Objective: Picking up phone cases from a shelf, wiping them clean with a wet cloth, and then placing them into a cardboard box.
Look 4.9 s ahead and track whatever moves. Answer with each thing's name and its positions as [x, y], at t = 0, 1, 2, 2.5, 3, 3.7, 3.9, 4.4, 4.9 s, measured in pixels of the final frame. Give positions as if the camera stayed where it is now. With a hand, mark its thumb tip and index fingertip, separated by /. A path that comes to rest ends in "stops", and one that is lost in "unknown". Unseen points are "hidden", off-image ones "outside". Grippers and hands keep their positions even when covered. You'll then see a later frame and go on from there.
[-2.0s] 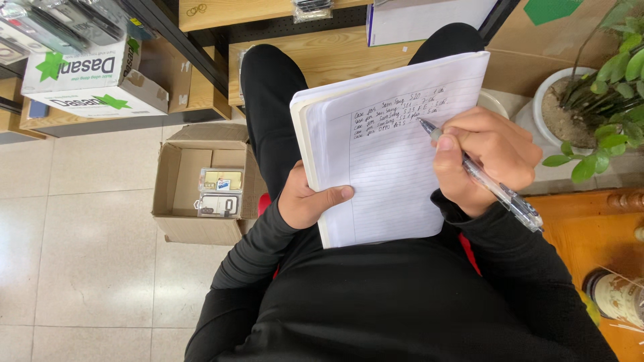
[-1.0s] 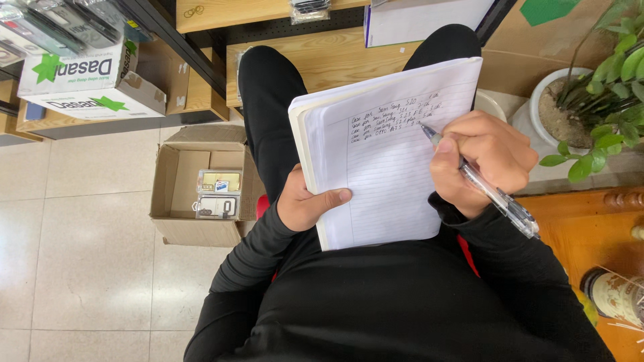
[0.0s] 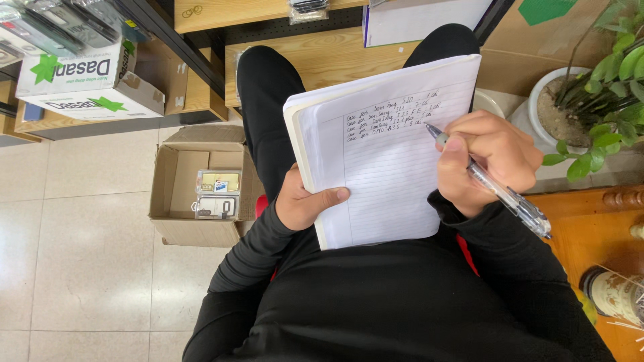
white lined notebook: [376, 152] [361, 147] outside outside outside outside stops
clear and black pen: [488, 181] [442, 128] hidden hidden outside outside stops
stack of packaged pink phone cases: [308, 10] [308, 10] [308, 10] [308, 10] [308, 10] [308, 10] [323, 3] [313, 4] [195, 169]
left hand: [347, 195]/[349, 168] [347, 156]/[337, 149] unknown
right hand: [455, 135]/[463, 156] [398, 114]/[418, 119] [501, 30]/[515, 24] outside outside outside outside outside [283, 98]/[280, 111]

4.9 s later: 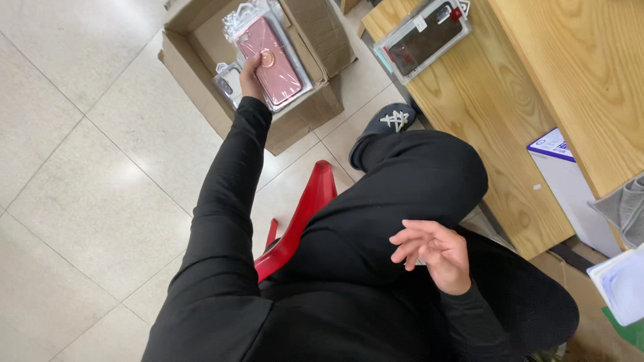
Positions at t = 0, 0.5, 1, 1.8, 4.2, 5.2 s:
stack of packaged pink phone cases: [270, 60] [292, 58] [294, 58] [303, 52] stops
packaged black phone case: [425, 40] [425, 40] [425, 40] [425, 40] [252, 195] [603, 156]
open brown cardboard box: [252, 65] [252, 65] [252, 65] [254, 51] [309, 83] [309, 83]
left hand: [262, 53]/[268, 51] [284, 48]/[285, 42] [296, 57]/[273, 54] [300, 106]/[301, 106] [250, 214]/[249, 213] [572, 160]/[558, 151]
right hand: [424, 252]/[405, 229] [432, 232]/[413, 217] [426, 233]/[408, 217] [424, 231]/[407, 216] outside [622, 216]/outside

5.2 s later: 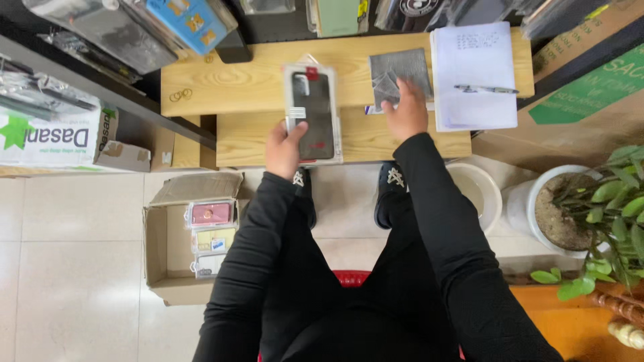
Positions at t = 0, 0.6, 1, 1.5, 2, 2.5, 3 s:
packaged black phone case: [312, 113] [308, 88] [310, 88] [311, 81] stops
gray cloth: [399, 76] [402, 79] [402, 80] [378, 103] [355, 136] [360, 138] [365, 122]
left hand: [304, 129]/[303, 130] [303, 100]/[301, 109] [304, 98]/[303, 108] [323, 103]/[291, 75] [352, 123]/[350, 118] [343, 122]/[342, 122] [334, 112]/[338, 117]
right hand: [385, 108]/[399, 84] [387, 110]/[391, 92] [390, 131]/[383, 95] [391, 91]/[393, 108] [364, 137]/[365, 133] [372, 137]/[378, 135] [396, 103]/[400, 114]

